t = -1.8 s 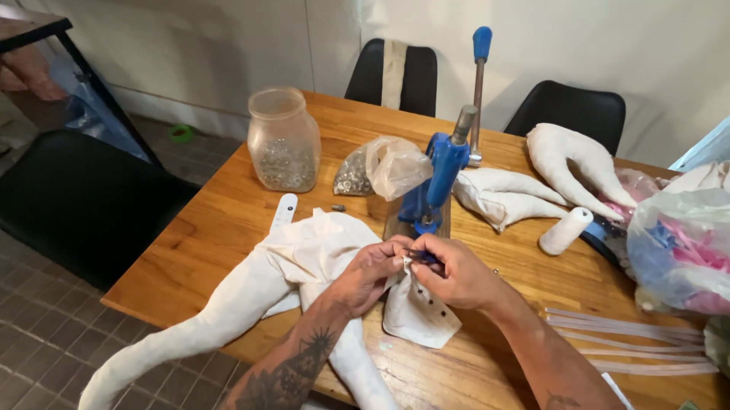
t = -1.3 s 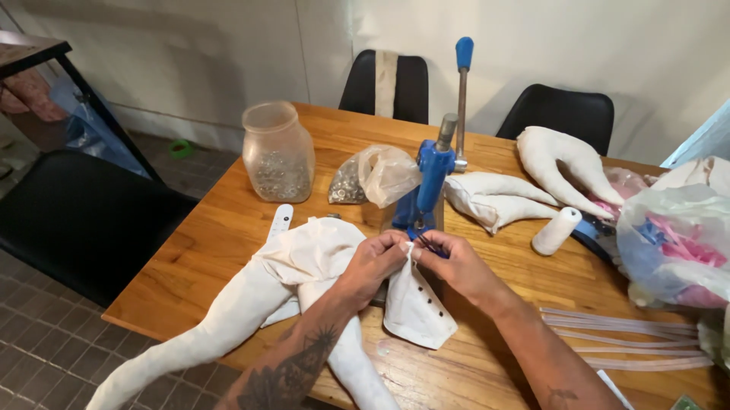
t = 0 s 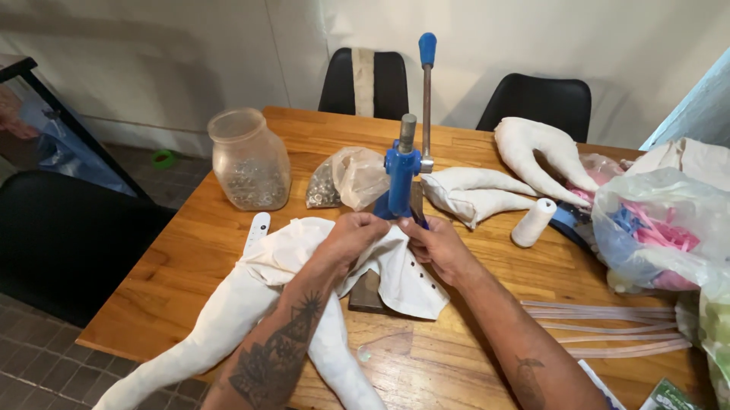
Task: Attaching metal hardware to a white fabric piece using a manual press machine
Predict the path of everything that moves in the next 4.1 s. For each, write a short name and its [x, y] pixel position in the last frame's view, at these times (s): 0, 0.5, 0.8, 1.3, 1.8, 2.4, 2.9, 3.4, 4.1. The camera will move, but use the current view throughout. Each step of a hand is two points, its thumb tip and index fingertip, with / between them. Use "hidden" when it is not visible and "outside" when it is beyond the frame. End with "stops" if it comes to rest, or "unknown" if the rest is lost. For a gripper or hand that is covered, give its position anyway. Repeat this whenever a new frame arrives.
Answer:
blue thread snips: [417, 213] [405, 249] [384, 293] [420, 263] stops
single metal eyelet: hidden hidden [454, 244] [454, 244] [465, 235] [391, 222] [390, 224] [389, 224] hidden
left hand: [390, 227]/[387, 229] [386, 257]/[386, 253] [381, 309]/[379, 304] [385, 308]/[386, 302] [386, 304]/[386, 299] [386, 299]/[383, 296] [386, 300]/[384, 297] [385, 300]/[382, 297] [377, 268]/[382, 272]
right hand: [397, 222]/[407, 233] [394, 256]/[397, 252] [396, 312]/[397, 308] [462, 256]/[464, 257] [465, 244]/[468, 244] [396, 223]/[399, 216] [391, 229]/[398, 217] [395, 229]/[402, 217] [384, 264]/[383, 276]

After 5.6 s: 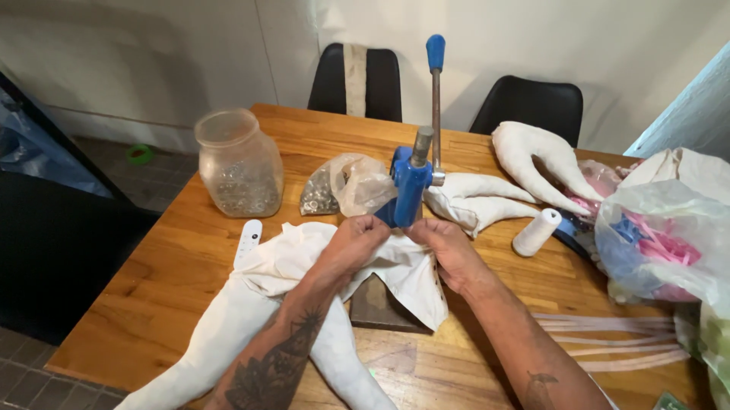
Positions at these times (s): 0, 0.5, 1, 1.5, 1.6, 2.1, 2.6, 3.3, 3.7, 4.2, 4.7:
press lever with blue grip: [436, 96] [436, 96] [436, 96] [436, 96] [436, 96] [436, 96] [436, 96] [436, 96] [448, 69] [463, 144] [461, 199]
left hand: [386, 230]/[389, 232] [396, 236]/[393, 231] [398, 232]/[396, 232] [399, 230]/[388, 233] [399, 230]/[388, 232] [396, 232]/[393, 228] [399, 240]/[403, 226] [396, 240]/[400, 227] [397, 240]/[400, 234] [398, 244]/[397, 231] [394, 253]/[393, 222]
right hand: [406, 233]/[405, 234] [403, 237]/[404, 230] [404, 233]/[404, 231] [404, 234]/[402, 234] [404, 234]/[403, 233] [408, 237]/[410, 237] [405, 241]/[410, 243] [443, 160]/[441, 156] [443, 4]/[440, 9] [519, 45]/[527, 58] [522, 177]/[495, 200]

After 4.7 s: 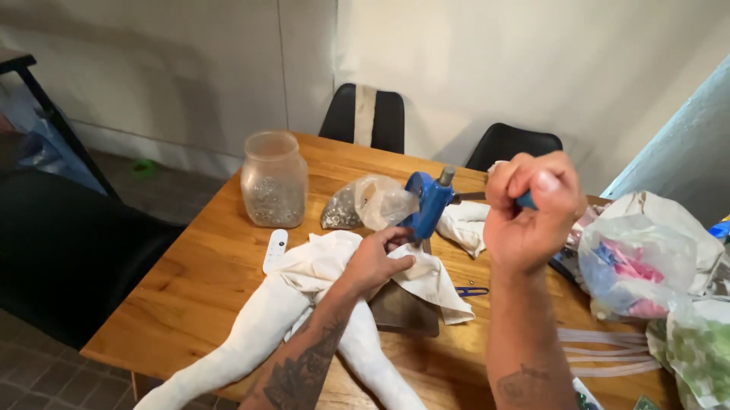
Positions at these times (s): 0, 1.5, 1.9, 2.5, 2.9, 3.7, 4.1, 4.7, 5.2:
white stuffed fabric doll with eyelet flap: [317, 271] [320, 274] [321, 277] [333, 279] [343, 272] [335, 267] [336, 283] [327, 280] [336, 266]
press lever with blue grip: [496, 197] [455, 129] stops
left hand: [414, 260]/[413, 234] [418, 263]/[416, 252] [414, 288]/[417, 282] [413, 296]/[416, 301] [367, 285]/[372, 287] [330, 271]/[346, 274] [344, 353]/[312, 273] [257, 284]/[301, 256] [368, 339]/[352, 254]
right hand: [548, 175]/[525, 194] [485, 210]/[488, 200] [428, 291]/[430, 283] [464, 292]/[467, 297] [500, 297]/[501, 305] [497, 305]/[501, 319] [493, 296]/[499, 307] [461, 304]/[471, 310] [466, 294]/[472, 300]

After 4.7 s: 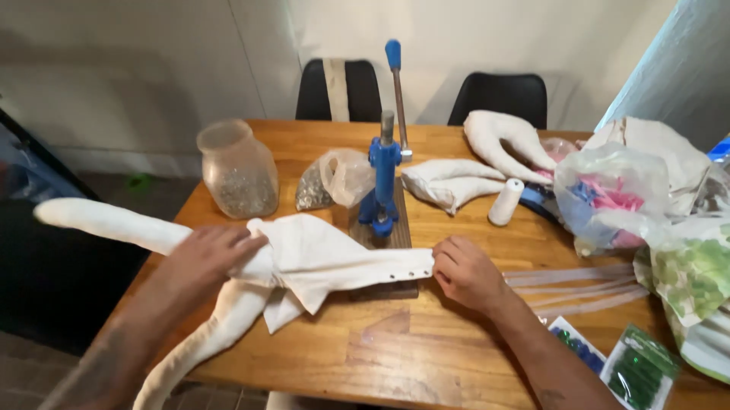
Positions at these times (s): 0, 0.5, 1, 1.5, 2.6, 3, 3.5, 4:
white stuffed fabric doll with eyelet flap: [291, 262] [297, 247] [298, 245] [295, 245] [287, 254] [285, 247] [280, 253] [88, 202]
left hand: [226, 277]/[262, 242] [341, 312]/[305, 233] [342, 295]/[352, 281] [367, 335]/[366, 321] [230, 191]/[217, 186] [273, 125]/[250, 114] [272, 234]/[275, 229] outside
right hand: [431, 264]/[440, 269] [434, 254]/[441, 258] [435, 256]/[433, 262] [415, 273]/[412, 275] [384, 296]/[381, 288] [386, 284]/[388, 279] [396, 275]/[389, 269] [307, 311]/[298, 288]

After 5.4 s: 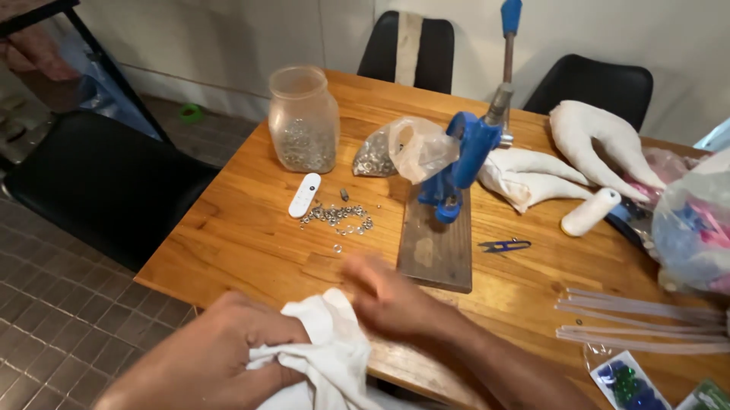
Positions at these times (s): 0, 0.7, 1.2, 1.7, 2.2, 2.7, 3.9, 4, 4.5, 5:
white stuffed fabric doll with eyelet flap: [319, 355] [320, 342] [329, 350] [349, 357] [349, 345] [343, 343] [336, 357] [336, 355] [312, 351] [319, 356]
pile of loose metal eyelets: [339, 216] [324, 207] [335, 225] hidden hidden hidden [523, 270] stops
small metal press die: [343, 195] [343, 195] [343, 195] [343, 195] [343, 195] [343, 195] [343, 195] [343, 195] [309, 195] [310, 217]
small white remote control: [305, 195] [294, 187] [282, 187] stops
left hand: [314, 364]/[296, 381] [300, 361]/[296, 363] [299, 360]/[309, 354] [314, 362]/[316, 362] [316, 355]/[321, 352] [300, 356]/[309, 344] [296, 377]/[298, 376] [298, 377]/[298, 377] [271, 370]/[279, 376] [280, 373]/[280, 371]
right hand: [338, 292]/[336, 276] [294, 211]/[309, 185] [317, 222]/[317, 217] [346, 270]/[354, 285] [444, 326]/[428, 318] [493, 318]/[478, 311] [403, 259]/[385, 253] [367, 240]/[361, 233] [307, 202]/[316, 193] [310, 231]/[314, 201]

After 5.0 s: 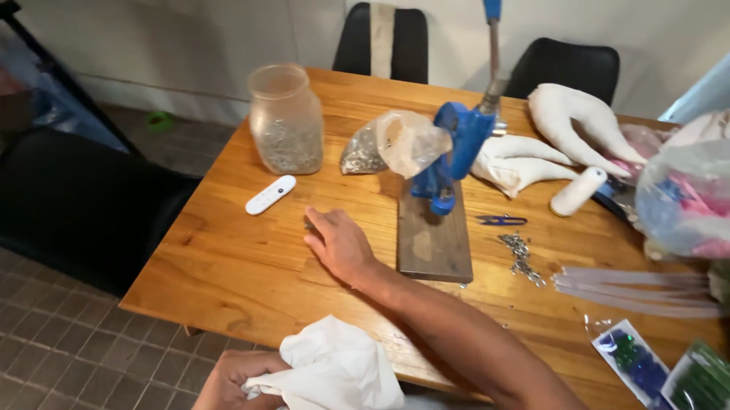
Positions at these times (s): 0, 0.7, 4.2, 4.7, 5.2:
white stuffed fabric doll with eyelet flap: [333, 368] [401, 372] hidden hidden outside
small metal press die: [309, 227] [287, 263] hidden hidden hidden
left hand: [295, 391]/[294, 389] [393, 357]/[392, 358] unknown
right hand: [306, 239]/[307, 207] [401, 330]/[387, 314] [249, 118]/[239, 120] [226, 287]/[216, 277] [339, 271]/[332, 241]

